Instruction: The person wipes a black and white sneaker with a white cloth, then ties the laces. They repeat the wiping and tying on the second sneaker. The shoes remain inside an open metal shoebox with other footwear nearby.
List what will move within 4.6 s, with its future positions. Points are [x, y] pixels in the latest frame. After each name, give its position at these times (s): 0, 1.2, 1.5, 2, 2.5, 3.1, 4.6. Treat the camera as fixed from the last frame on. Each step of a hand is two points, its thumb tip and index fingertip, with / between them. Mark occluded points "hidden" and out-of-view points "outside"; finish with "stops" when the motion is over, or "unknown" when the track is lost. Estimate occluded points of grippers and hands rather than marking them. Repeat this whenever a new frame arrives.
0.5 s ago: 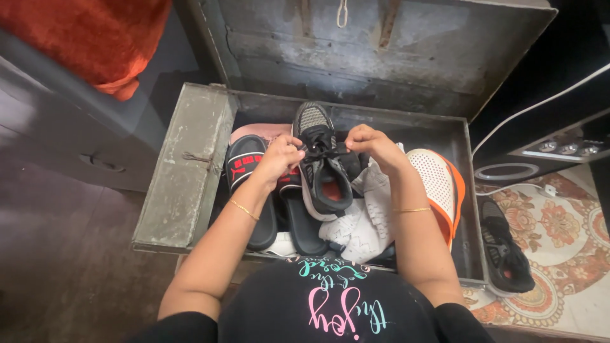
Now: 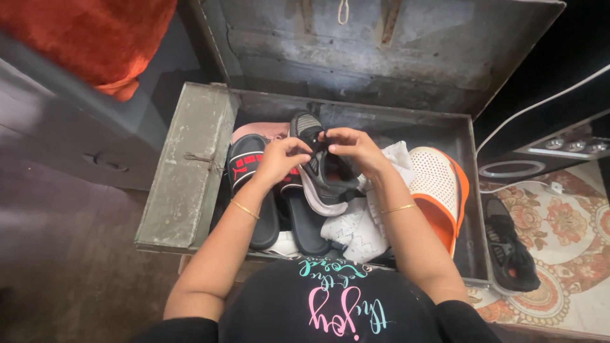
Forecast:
left hand: [308, 160]/[309, 153] [329, 151]/[327, 134] [326, 145]/[330, 125] [320, 144]/[325, 132] [316, 145]/[318, 149] [315, 145]/[319, 140] [311, 140]/[296, 130]
right hand: [333, 145]/[326, 137] [332, 140]/[333, 140] [334, 137]/[332, 135] [329, 144]/[340, 122] [328, 145]/[326, 138] [327, 147]/[333, 144] [339, 173]/[354, 182]

